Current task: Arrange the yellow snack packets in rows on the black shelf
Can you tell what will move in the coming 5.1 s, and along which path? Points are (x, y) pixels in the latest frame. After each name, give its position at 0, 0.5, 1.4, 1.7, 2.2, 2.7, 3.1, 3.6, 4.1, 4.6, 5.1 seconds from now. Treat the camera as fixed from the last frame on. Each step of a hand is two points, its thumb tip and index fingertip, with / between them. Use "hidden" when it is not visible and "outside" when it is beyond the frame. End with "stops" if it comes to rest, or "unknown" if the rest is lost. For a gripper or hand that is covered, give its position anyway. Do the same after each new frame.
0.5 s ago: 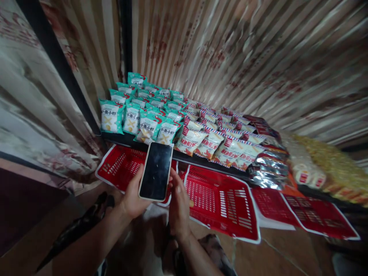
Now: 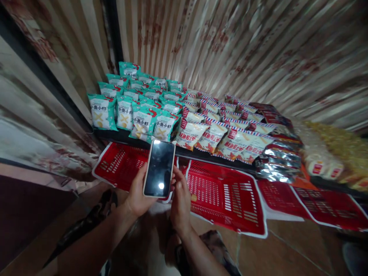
smartphone in a light case: (160, 169) (158, 172) (152, 178) (154, 173) (158, 170) (159, 175) stops
left hand: (150, 164)/(166, 167) (147, 167)/(166, 171) (142, 174)/(156, 169) (143, 169)/(159, 165) (147, 165)/(162, 163) (148, 168)/(164, 166) (149, 169)/(165, 167) (150, 169)/(166, 168) (148, 169)/(164, 168) (146, 172)/(162, 168) (148, 174)/(163, 169)
right hand: (179, 181)/(174, 168) (177, 185)/(172, 172) (180, 187)/(168, 174) (183, 183)/(170, 172) (195, 193)/(176, 176) (178, 202)/(160, 187) (177, 201)/(159, 187) (187, 184)/(198, 164) (189, 185)/(196, 163) (182, 190)/(186, 167) (185, 195)/(184, 171)

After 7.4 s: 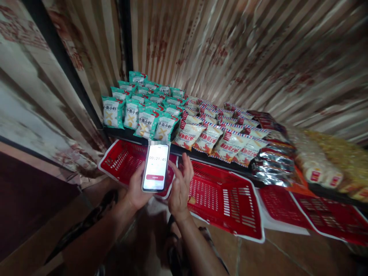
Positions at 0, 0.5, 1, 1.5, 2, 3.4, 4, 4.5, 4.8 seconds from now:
smartphone in a light case: (156, 167) (155, 172) (156, 171) (156, 169) (158, 169) (168, 169) (159, 175) (153, 174) (153, 172)
left hand: (147, 162)/(160, 160) (147, 167)/(160, 163) (148, 165)/(159, 164) (149, 164)/(160, 163) (151, 164)/(162, 163) (161, 162)/(173, 167) (154, 168)/(166, 170) (149, 167)/(158, 169) (152, 166)/(158, 168)
right hand: (177, 180)/(170, 163) (178, 182)/(170, 164) (177, 178)/(170, 162) (178, 175)/(171, 161) (179, 174)/(172, 160) (192, 174)/(185, 162) (183, 173)/(178, 160) (181, 164)/(174, 155) (184, 162)/(178, 154)

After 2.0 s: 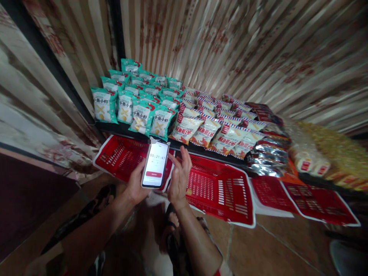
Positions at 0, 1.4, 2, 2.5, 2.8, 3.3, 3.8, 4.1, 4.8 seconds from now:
smartphone in a light case: (155, 164) (166, 164) (157, 171) (150, 169) (150, 167) (148, 170) (149, 166) (150, 166) (149, 169)
left hand: (148, 159)/(159, 159) (158, 158)/(170, 162) (151, 164)/(163, 165) (146, 163)/(155, 164) (149, 161)/(156, 163) (146, 163)/(153, 169) (146, 159)/(154, 165) (147, 158)/(155, 166) (145, 162)/(154, 167)
right hand: (177, 170)/(169, 155) (190, 170)/(183, 157) (181, 169)/(175, 156) (178, 160)/(172, 150) (181, 157)/(175, 149) (181, 150)/(180, 138) (178, 145)/(178, 134) (182, 147)/(177, 139) (177, 155)/(170, 148)

